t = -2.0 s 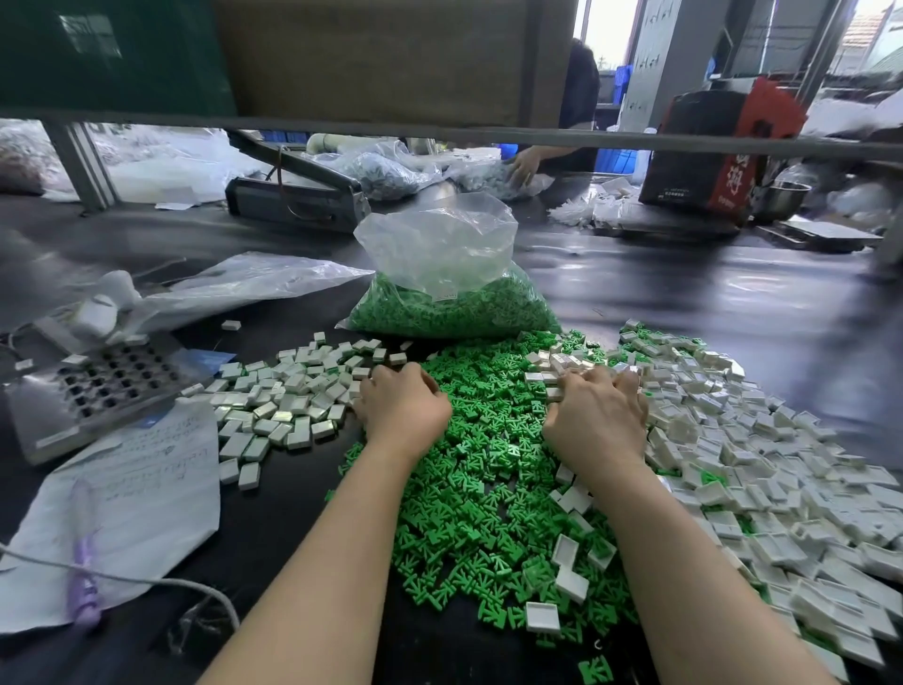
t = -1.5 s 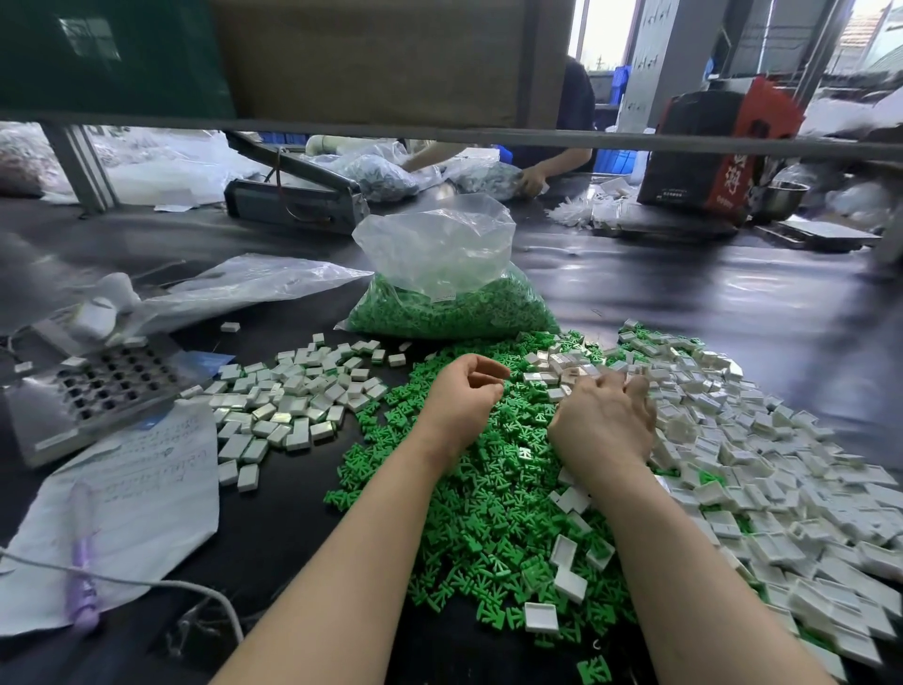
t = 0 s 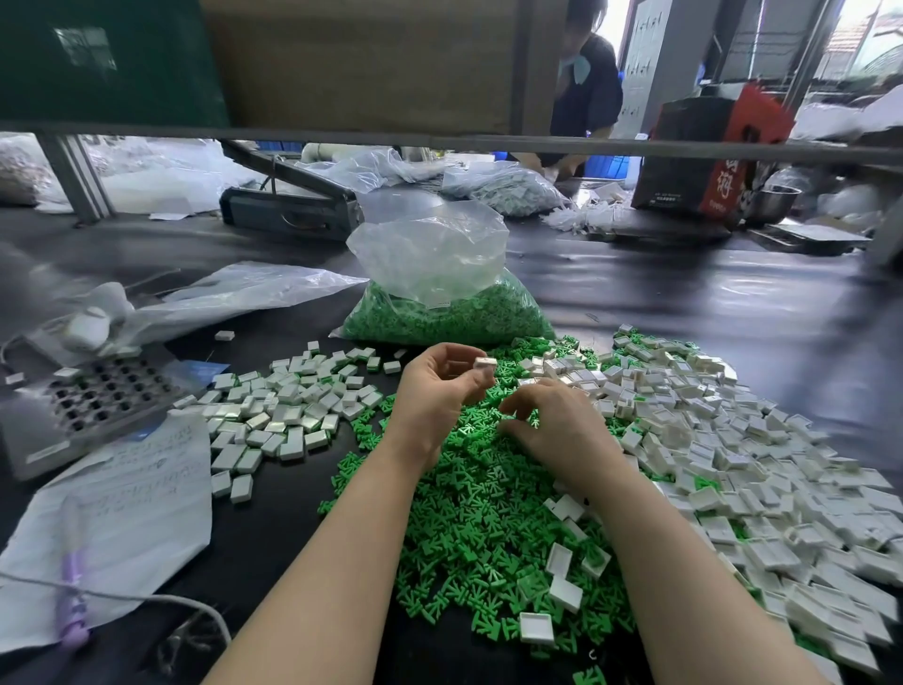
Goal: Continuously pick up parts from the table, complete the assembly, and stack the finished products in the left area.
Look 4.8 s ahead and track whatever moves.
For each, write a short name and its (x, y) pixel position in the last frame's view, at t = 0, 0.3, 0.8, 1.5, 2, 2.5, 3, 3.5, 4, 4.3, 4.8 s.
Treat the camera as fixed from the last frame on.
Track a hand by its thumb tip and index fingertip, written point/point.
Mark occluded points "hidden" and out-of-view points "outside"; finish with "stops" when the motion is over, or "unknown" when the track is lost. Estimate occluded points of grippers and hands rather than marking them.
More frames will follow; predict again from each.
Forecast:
small white plastic housing: (484, 364) (484, 364) (490, 363) (499, 363) (504, 370) (501, 372) (504, 377) (503, 387) (501, 403) (500, 407) (492, 388)
small green plastic clip: hidden hidden hidden (531, 363) (518, 369) (514, 370) (509, 377) (508, 385) (505, 400) (504, 404) (509, 390)
left hand: (493, 371)/(487, 361) (495, 367)/(485, 355) (498, 369)/(492, 359) (505, 370)/(501, 365) (507, 373)/(507, 367) (505, 373)/(504, 367) (500, 377)/(502, 369) (500, 386)/(503, 385) (496, 403)/(502, 398) (495, 407)/(499, 401) (497, 391)/(498, 388)
right hand: (493, 420)/(499, 408) (505, 417)/(502, 401) (522, 375)/(521, 367) (537, 362)/(537, 357) (526, 369)/(523, 363) (518, 375)/(519, 369) (515, 377)/(516, 374) (509, 391)/(514, 417) (501, 407)/(518, 432) (500, 413)/(517, 436) (521, 374)/(512, 413)

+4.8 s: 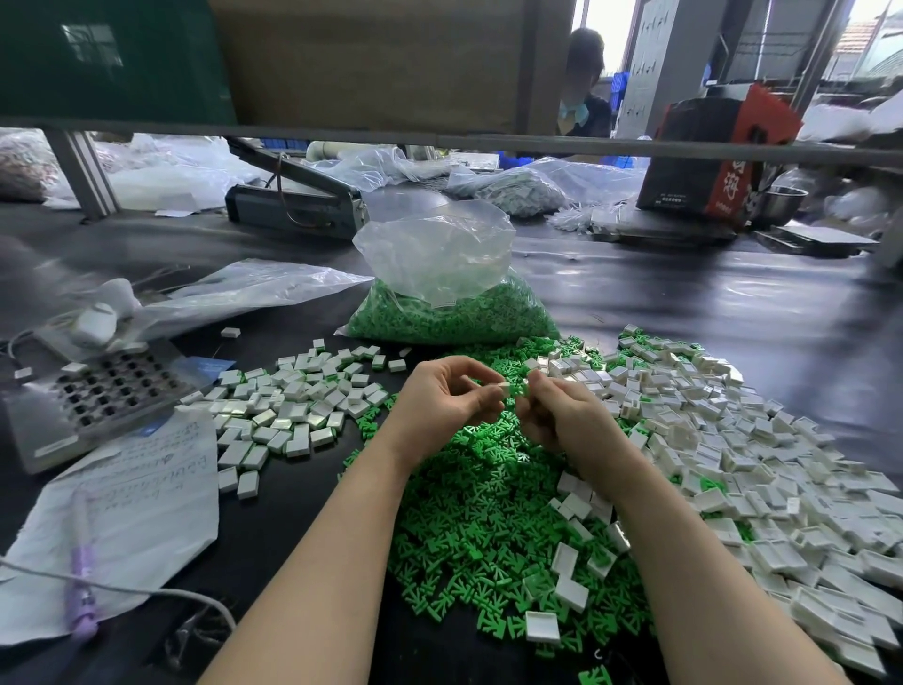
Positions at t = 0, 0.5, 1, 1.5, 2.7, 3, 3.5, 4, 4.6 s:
small white plastic housing: (498, 387) (498, 381) (498, 385) (500, 397) hidden hidden hidden (513, 385) (519, 387)
left hand: (503, 391)/(504, 387) (491, 377)/(500, 375) (492, 381)/(498, 374) (497, 397)/(501, 389) (504, 401)/(506, 423) (504, 402)/(504, 423) (500, 402)/(507, 410) (510, 386)/(517, 379) (514, 391)/(520, 381)
right hand: (527, 373)/(518, 412) (514, 380)/(516, 400) (500, 389)/(502, 410) (498, 409)/(505, 428) (505, 400)/(515, 426) (502, 398)/(509, 424) (502, 394)/(509, 424) (525, 360)/(488, 410) (522, 367)/(507, 405)

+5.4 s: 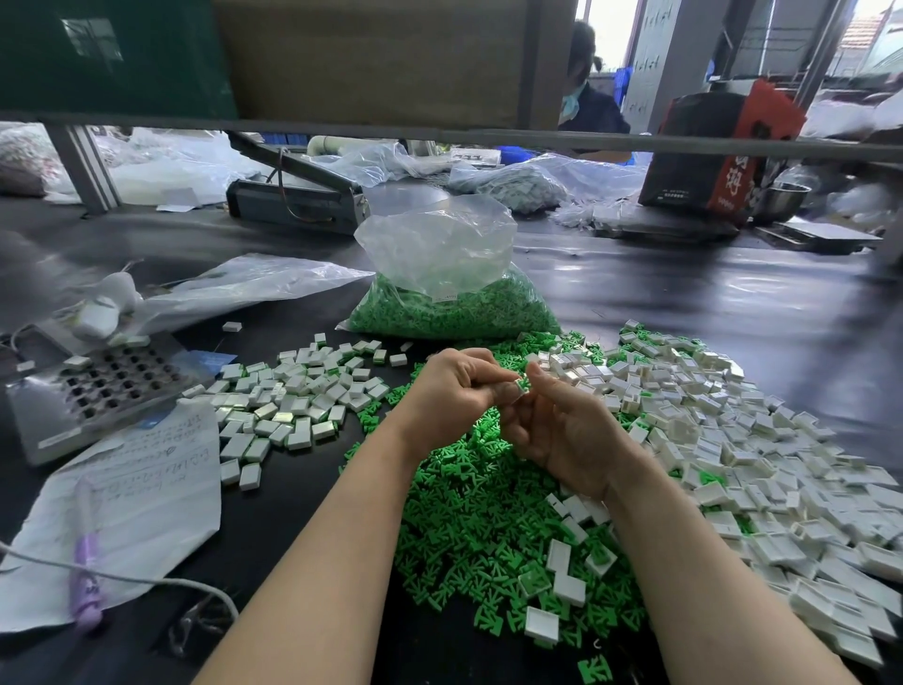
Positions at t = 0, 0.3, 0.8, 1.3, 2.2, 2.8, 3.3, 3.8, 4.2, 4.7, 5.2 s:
left hand: (514, 386)/(520, 377) (516, 385)/(522, 377) (516, 386)/(524, 377) (511, 383)/(530, 392) (514, 387)/(539, 403) (518, 389)/(545, 410) (519, 390)/(538, 408) (510, 381)/(537, 392) (513, 377)/(528, 380) (514, 361)/(501, 404) (506, 385)/(499, 412)
right hand: (522, 364)/(505, 402) (524, 364)/(509, 397) (525, 366)/(512, 401) (514, 370)/(499, 398) (509, 368)/(495, 409) (509, 375)/(493, 407) (509, 378)/(502, 411) (510, 364)/(493, 403) (518, 360)/(511, 395) (517, 373)/(520, 402) (511, 395)/(525, 418)

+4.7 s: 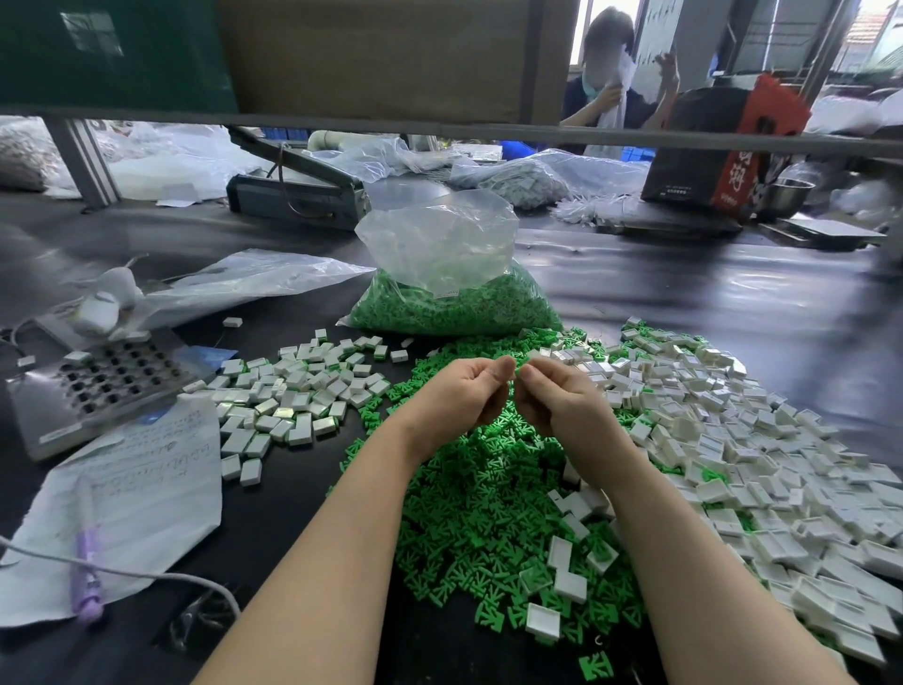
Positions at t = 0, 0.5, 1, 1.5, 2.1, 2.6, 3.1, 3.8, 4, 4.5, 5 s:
small white plastic housing: hidden (510, 387) (511, 398) (523, 387) (502, 379) (501, 383) (501, 374) (499, 374) (499, 371) (501, 375) (502, 386)
left hand: (516, 358)/(503, 400) (508, 381)/(500, 408) (511, 393)/(494, 416) (513, 383)/(509, 407) (501, 372)/(498, 400) (501, 378)/(490, 403) (500, 365)/(506, 395) (497, 369)/(507, 390) (497, 364)/(509, 389) (495, 366)/(507, 391) (501, 383)/(492, 406)
right hand: (519, 370)/(521, 398) (512, 391)/(527, 414) (513, 401)/(527, 424) (524, 372)/(525, 410) (512, 376)/(515, 400) (508, 387)/(514, 410) (514, 371)/(514, 398) (510, 374)/(516, 400) (514, 367)/(519, 396) (511, 373)/(515, 400) (507, 389)/(513, 421)

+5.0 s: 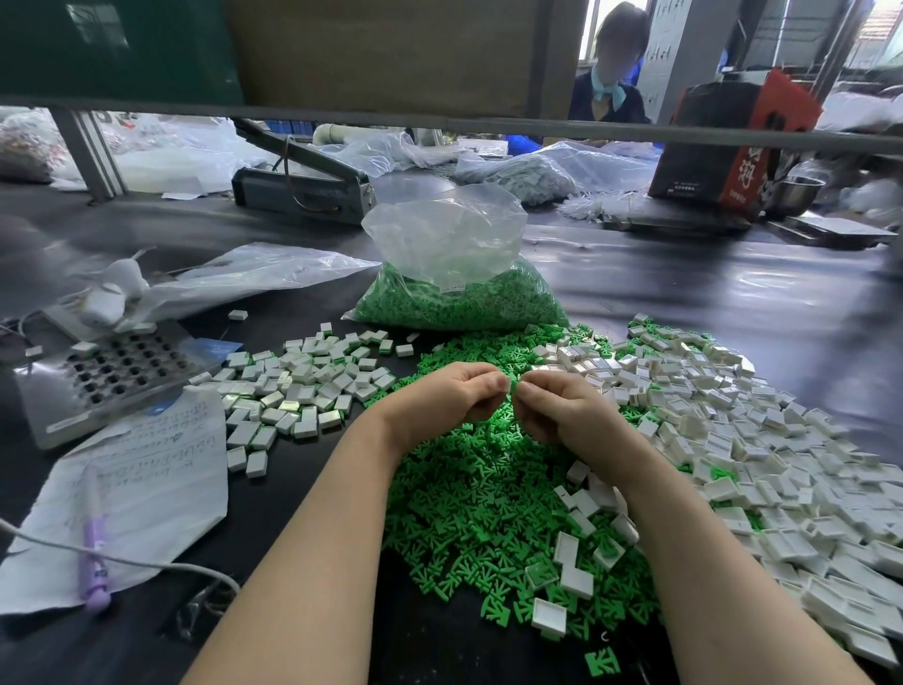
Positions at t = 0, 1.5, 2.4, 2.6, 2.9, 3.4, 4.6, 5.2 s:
small white plastic housing: (509, 381) (514, 397) (515, 397) (515, 397) (514, 405) (513, 392) stops
left hand: (508, 378)/(499, 402) (515, 394)/(501, 416) (516, 391)/(499, 414) (515, 395)/(500, 418) (515, 400)/(498, 422) (513, 389)/(501, 411) (518, 394)/(500, 415) (516, 391)/(509, 417)
right hand: (513, 384)/(520, 416) (511, 402)/(514, 420) (513, 398)/(517, 420) (512, 403)/(516, 425) (511, 409)/(519, 434) (513, 390)/(521, 423) stops

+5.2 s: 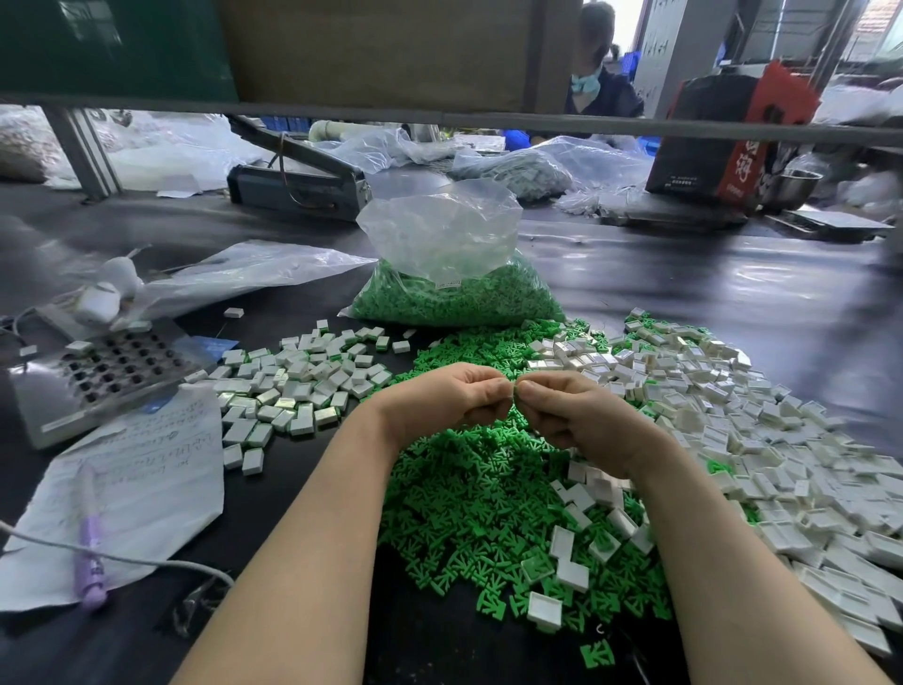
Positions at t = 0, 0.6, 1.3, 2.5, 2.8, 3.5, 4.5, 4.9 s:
small white plastic housing: (512, 386) (521, 377) (531, 369) (531, 366) (528, 363) hidden hidden (468, 341)
left hand: (511, 386)/(505, 412) (517, 382)/(521, 381) (523, 369)/(528, 363) (526, 367)/(532, 361) (527, 367)/(534, 370) (537, 366)/(540, 385) (519, 370)/(523, 387) (465, 345)/(473, 348)
right hand: (513, 389)/(511, 411) (528, 361)/(536, 405) (533, 354)/(512, 381) (537, 351)/(508, 387) (525, 356)/(508, 379) (516, 355)/(509, 395) (519, 353)/(504, 397) (531, 347)/(517, 380)

